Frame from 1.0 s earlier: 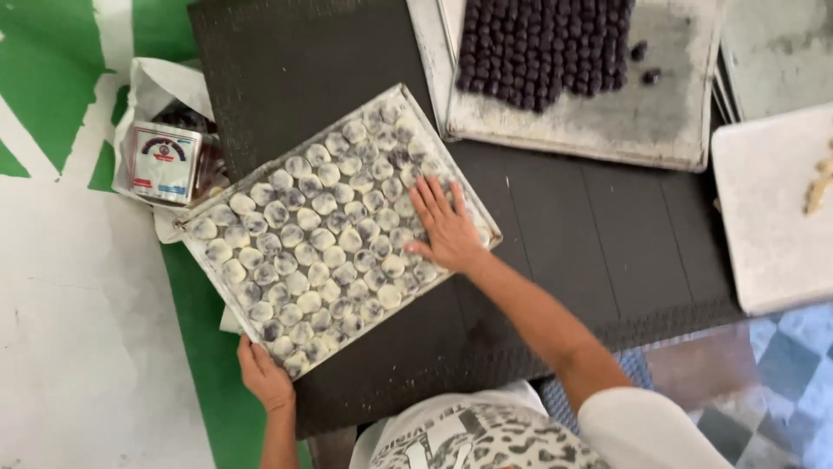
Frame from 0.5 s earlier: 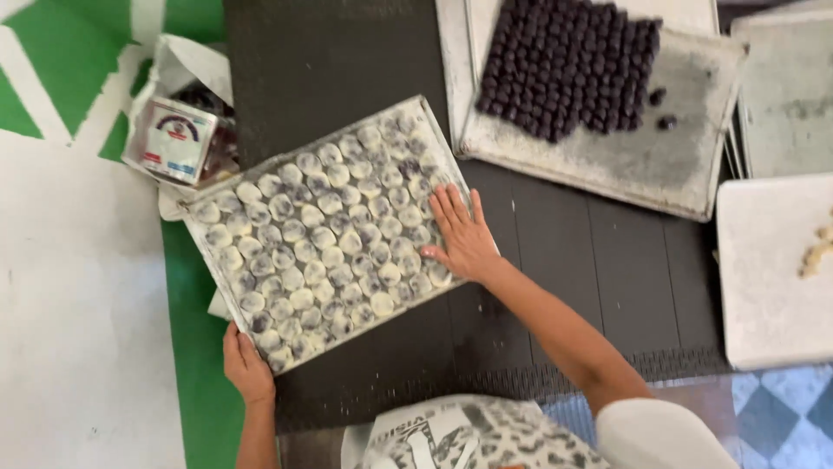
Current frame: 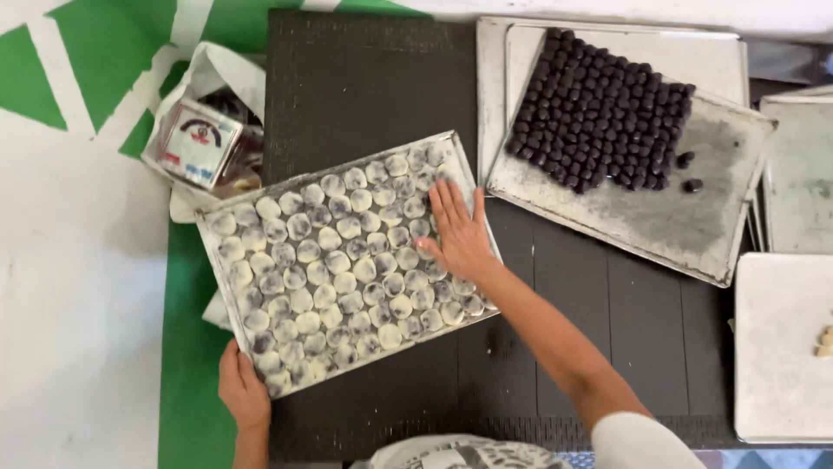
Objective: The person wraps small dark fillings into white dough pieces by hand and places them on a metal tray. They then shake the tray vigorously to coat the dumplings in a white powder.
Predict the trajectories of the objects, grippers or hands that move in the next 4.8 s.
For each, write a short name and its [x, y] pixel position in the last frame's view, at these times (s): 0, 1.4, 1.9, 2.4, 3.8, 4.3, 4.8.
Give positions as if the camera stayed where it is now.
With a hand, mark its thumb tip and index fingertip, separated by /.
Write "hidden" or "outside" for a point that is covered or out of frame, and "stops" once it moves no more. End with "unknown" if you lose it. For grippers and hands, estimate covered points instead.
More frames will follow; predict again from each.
right hand: [413, 238]/[429, 186] [353, 219]/[369, 162] [310, 238]/[316, 182] [277, 285]/[279, 228] [203, 369]/[194, 314] [191, 330]/[186, 270] [182, 285]/[185, 224]

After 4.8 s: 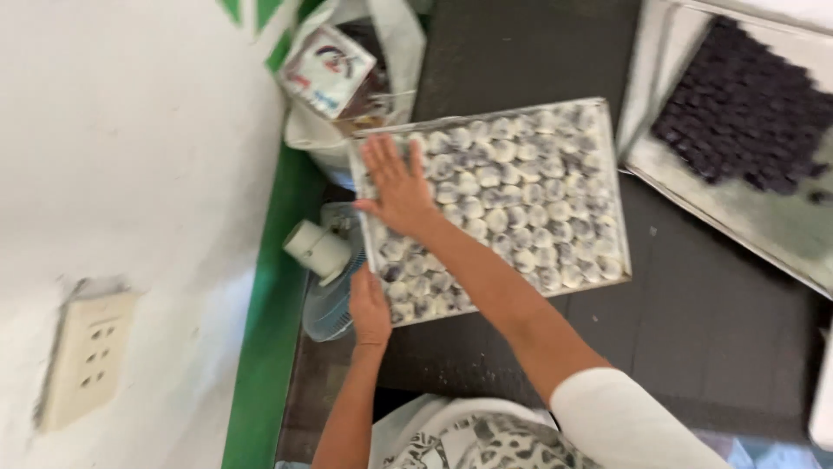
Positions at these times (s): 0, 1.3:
right hand: [350, 201]/[363, 142] [540, 264]/[565, 216]

